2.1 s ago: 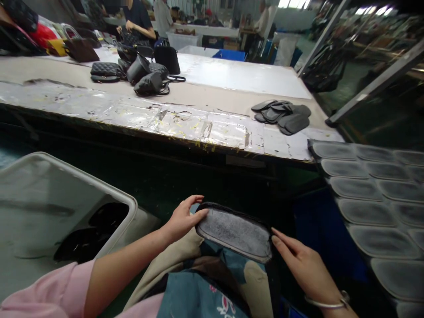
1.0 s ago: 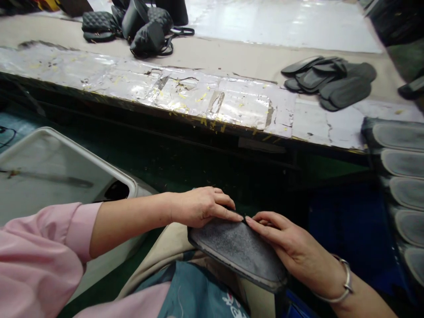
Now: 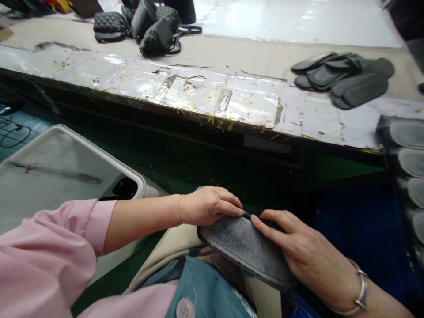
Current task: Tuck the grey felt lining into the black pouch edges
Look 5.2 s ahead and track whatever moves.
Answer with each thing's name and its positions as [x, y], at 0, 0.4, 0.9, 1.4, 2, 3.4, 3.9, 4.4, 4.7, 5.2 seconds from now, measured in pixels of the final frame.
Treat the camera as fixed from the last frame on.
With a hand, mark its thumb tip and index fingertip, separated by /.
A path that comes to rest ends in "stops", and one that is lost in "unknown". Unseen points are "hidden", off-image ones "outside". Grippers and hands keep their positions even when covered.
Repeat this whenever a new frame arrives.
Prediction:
black pouch with grey felt lining: [246, 246] [249, 246] [244, 247] [247, 248] [242, 242] [248, 238] [248, 240] [248, 236] stops
left hand: [232, 214]/[245, 215] [218, 211]/[234, 196] [217, 210]/[235, 215] [218, 211]/[243, 216] [215, 212]/[240, 214] unknown
right hand: [282, 237]/[253, 222] [286, 240]/[275, 221] [293, 244]/[271, 229] [295, 244]/[265, 228] [287, 243]/[257, 222] [267, 284]/[260, 275] [261, 282]/[261, 286] [259, 270]/[262, 279] stops

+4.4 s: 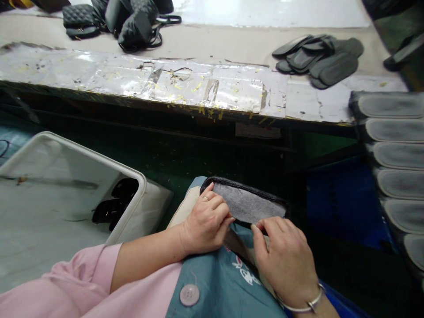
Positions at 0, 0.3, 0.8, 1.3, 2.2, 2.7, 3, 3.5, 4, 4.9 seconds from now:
left hand: [231, 219]/[228, 222] [232, 218]/[227, 222] [229, 216]/[236, 214] [222, 230]/[240, 217] [216, 225]/[239, 218] [220, 228]/[240, 218] [218, 228]/[239, 218] [219, 217]/[213, 213] [219, 209]/[216, 212] [221, 207]/[215, 212]
right hand: [256, 228]/[259, 234] [255, 227]/[261, 236] [257, 226]/[261, 234] [282, 227]/[295, 229] [269, 229]/[273, 236] [264, 228]/[291, 211] [262, 220]/[291, 196] [261, 220]/[289, 195] [261, 220]/[286, 195] [271, 233]/[294, 206]

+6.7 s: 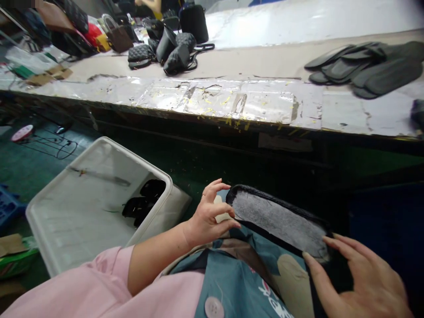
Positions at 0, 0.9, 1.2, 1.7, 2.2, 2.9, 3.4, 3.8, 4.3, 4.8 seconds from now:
black pouch with grey felt lining: [277, 221] [265, 214] [274, 218] [271, 215] stops
left hand: [239, 224]/[232, 218] [238, 212]/[234, 218] [236, 212]/[237, 199] [290, 252]/[302, 247] [299, 257]/[313, 249] [310, 239]/[307, 240] [316, 252]/[315, 242] [316, 254]/[317, 238] [318, 254]/[318, 240] [322, 262]/[324, 245]
right hand: [313, 256]/[328, 239] [280, 232]/[302, 207] [306, 252]/[311, 233] [313, 257]/[316, 259] [320, 263]/[317, 261] [358, 273]/[337, 279] [321, 261]/[316, 275] [324, 267]/[323, 287] [323, 258]/[313, 273] [327, 268]/[328, 291]

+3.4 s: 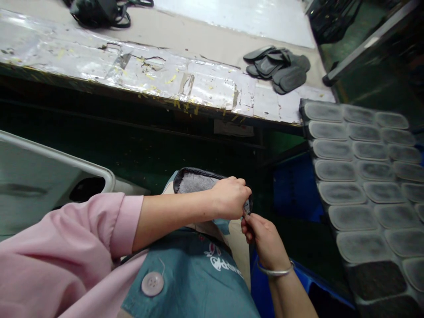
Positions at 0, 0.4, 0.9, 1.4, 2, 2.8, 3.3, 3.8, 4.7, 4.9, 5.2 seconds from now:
left hand: [243, 210]/[243, 203] [243, 211]/[244, 200] [244, 211]/[245, 202] [246, 216]/[248, 204] [235, 213]/[249, 218] [233, 220]/[235, 219] [226, 212]/[239, 213] [224, 215]/[233, 212] [233, 221]/[232, 218] [237, 221]/[238, 219] [237, 219]/[238, 217]
right hand: [245, 215]/[243, 226] [248, 219]/[246, 232] [247, 213]/[242, 225] [249, 219]/[249, 234] [247, 217]/[244, 227] [247, 216]/[246, 230] unknown

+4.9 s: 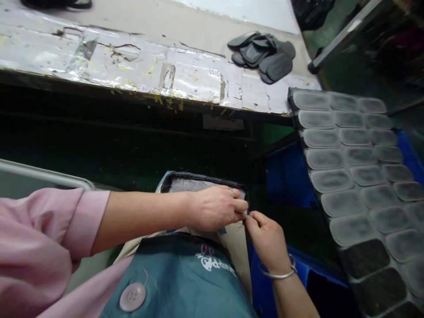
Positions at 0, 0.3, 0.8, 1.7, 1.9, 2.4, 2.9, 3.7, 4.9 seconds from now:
left hand: [234, 226]/[234, 222] [233, 223]/[235, 220] [234, 223]/[233, 220] [246, 217]/[243, 208] [247, 216]/[244, 206] [244, 214]/[244, 204] [245, 210]/[246, 205] [246, 217]/[246, 201] [246, 215]/[246, 206]
right hand: [248, 218]/[251, 233] [253, 220]/[252, 233] [245, 212]/[241, 227] [247, 218]/[244, 229] [247, 219]/[248, 232] [249, 218]/[251, 233] [248, 218]/[249, 233] [248, 216]/[247, 227] [246, 218]/[249, 230]

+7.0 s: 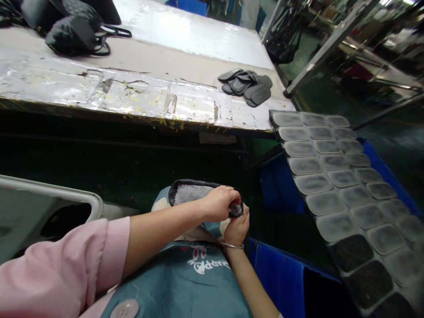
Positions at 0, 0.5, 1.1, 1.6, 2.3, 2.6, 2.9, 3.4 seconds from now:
left hand: [229, 210]/[238, 207] [225, 209]/[234, 207] [223, 207]/[233, 207] [226, 208]/[234, 209] [225, 209]/[233, 212] [221, 204]/[232, 207] [222, 206]/[233, 209] [221, 208]/[233, 211]
right hand: [244, 210]/[240, 202] [247, 209]/[240, 205] [243, 201]/[239, 206] unknown

